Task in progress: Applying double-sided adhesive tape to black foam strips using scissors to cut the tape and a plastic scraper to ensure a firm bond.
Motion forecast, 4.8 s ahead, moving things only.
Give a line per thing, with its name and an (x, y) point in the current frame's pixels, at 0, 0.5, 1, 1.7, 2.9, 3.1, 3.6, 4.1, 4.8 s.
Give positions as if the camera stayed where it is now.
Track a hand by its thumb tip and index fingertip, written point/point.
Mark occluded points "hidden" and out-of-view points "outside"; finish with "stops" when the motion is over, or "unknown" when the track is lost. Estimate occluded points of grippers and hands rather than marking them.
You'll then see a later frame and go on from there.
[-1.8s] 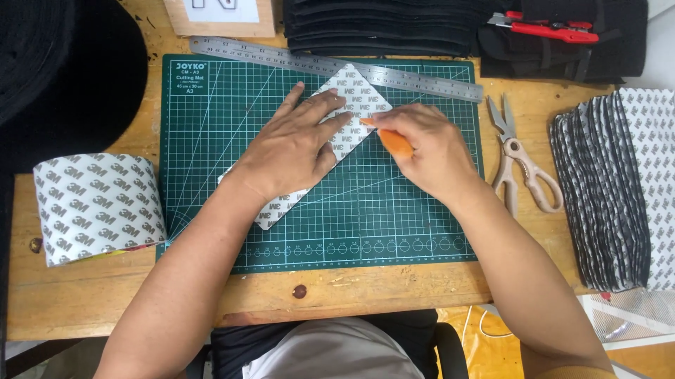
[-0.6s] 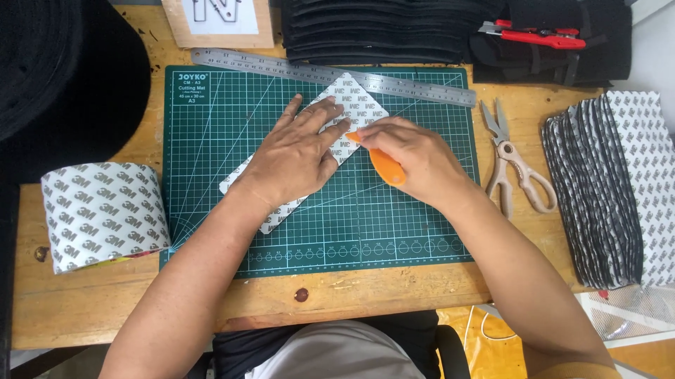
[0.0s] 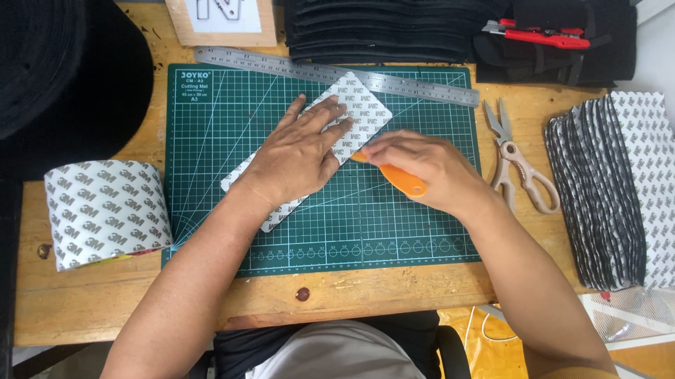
orange plastic scraper: (393, 174) (426, 74) (413, 100) (447, 90) (382, 109) (364, 148) (358, 189) (360, 202) (357, 213)
foam strip with white 3M tape backing: (309, 151) (308, 148) (314, 141) (336, 127) (346, 142) stops
left hand: (328, 154)/(350, 129) (345, 183)/(343, 126) (336, 163)/(342, 136) (299, 155)/(306, 135) (300, 156)/(322, 147) (302, 155)/(323, 150) (299, 154)/(320, 152) (304, 156)/(321, 151) (315, 158)/(323, 150)
right hand: (389, 169)/(368, 168) (426, 99)/(411, 103) (405, 141)/(408, 118) (429, 127)/(437, 115) (372, 142)/(377, 137) (352, 152)/(340, 148) (358, 178)/(344, 178) (360, 192)/(345, 190) (357, 204)/(347, 200)

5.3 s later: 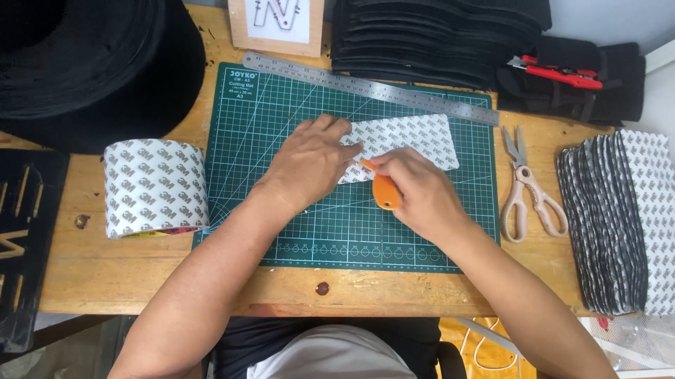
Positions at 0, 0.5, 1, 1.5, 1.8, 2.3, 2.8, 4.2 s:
orange plastic scraper: (382, 186) (379, 204) (380, 210) (379, 214) (378, 215) (379, 217) (378, 219) (480, 143)
left hand: (346, 161)/(355, 156) (344, 160)/(353, 157) (343, 160)/(353, 155) (342, 159)/(353, 155) (342, 160)/(353, 155) (352, 171)/(354, 155) (355, 178)/(356, 152) (340, 189)/(354, 152)
right hand: (381, 182)/(377, 176) (390, 198)/(374, 194) (392, 199)/(372, 197) (384, 207)/(369, 196) (383, 213)/(369, 197) (379, 212)/(370, 198) (374, 214)/(371, 199) (446, 156)/(446, 145)

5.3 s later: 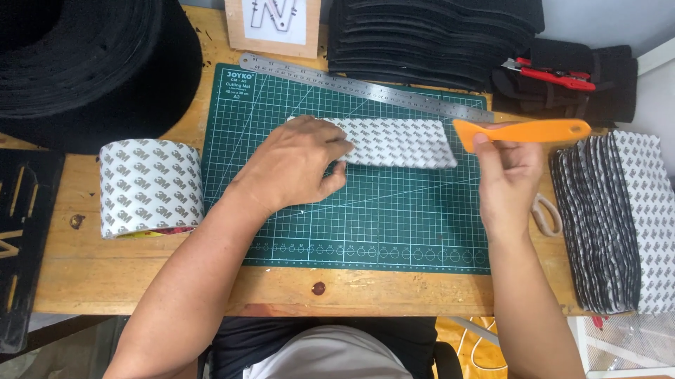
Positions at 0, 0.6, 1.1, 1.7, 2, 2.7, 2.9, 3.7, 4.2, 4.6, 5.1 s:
orange plastic scraper: (521, 132) (407, 189) (401, 198) (400, 205) (399, 208) (398, 210) stops
left hand: (344, 166)/(347, 151) (354, 160)/(378, 153) stops
right hand: (480, 141)/(486, 127) (401, 182)/(390, 174) (390, 188)/(381, 175) (404, 202)/(381, 183) (408, 208)/(383, 189) (409, 217)/(383, 191) (408, 217)/(384, 193) (410, 217)/(385, 193) stops

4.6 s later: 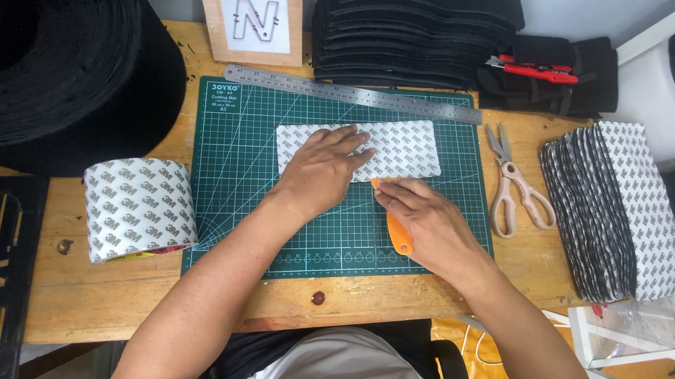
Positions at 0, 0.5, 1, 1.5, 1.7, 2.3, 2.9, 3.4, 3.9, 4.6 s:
orange plastic scraper: (393, 218) (393, 219) (393, 220) (477, 176) (509, 164) (509, 161) (508, 163) (492, 169) (413, 191) (417, 193)
foam strip with white 3M tape backing: (359, 152) (358, 151) (358, 153) (358, 152) (361, 143) (357, 135) (359, 137) (365, 145) stops
left hand: (347, 166)/(369, 160) (347, 166)/(369, 160) (349, 167)/(368, 159) (359, 187)/(372, 158) (367, 167)/(373, 155) (359, 149)/(362, 142) (361, 150)/(365, 145) (369, 172)/(373, 168) (352, 170)/(369, 166) (349, 170)/(369, 164)
right hand: (407, 223)/(378, 198) (408, 224)/(377, 198) (407, 225)/(377, 199) (450, 170)/(446, 153) (485, 154)/(482, 135) (483, 153)/(482, 133) (481, 154)/(481, 134) (466, 160)/(463, 146) (411, 187)/(399, 168) (412, 188)/(397, 172)

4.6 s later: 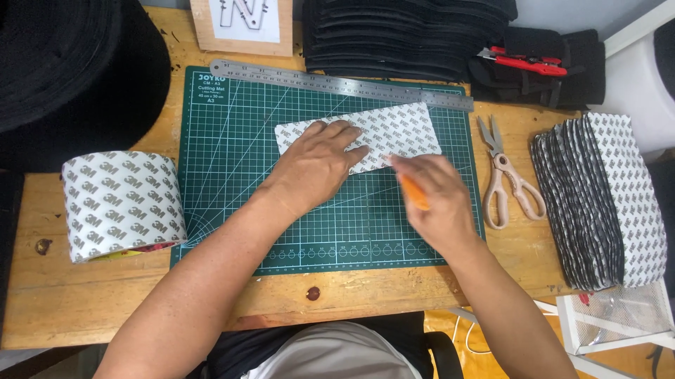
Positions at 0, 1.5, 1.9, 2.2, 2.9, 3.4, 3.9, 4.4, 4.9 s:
orange plastic scraper: (411, 186) (348, 215) (348, 226) (349, 230) (359, 224) (337, 224) (337, 230) (335, 234) (338, 239)
left hand: (343, 163)/(363, 158) (326, 159)/(351, 153) (324, 158)/(351, 153) (325, 157)/(351, 153) (329, 155)/(339, 149) stops
right hand: (406, 181)/(391, 165) (354, 207)/(332, 192) (351, 214)/(326, 204) (349, 219)/(326, 209) (356, 212)/(330, 200) (337, 215)/(310, 206) (336, 222)/(312, 213) (339, 225)/(310, 218) (342, 231)/(314, 221)

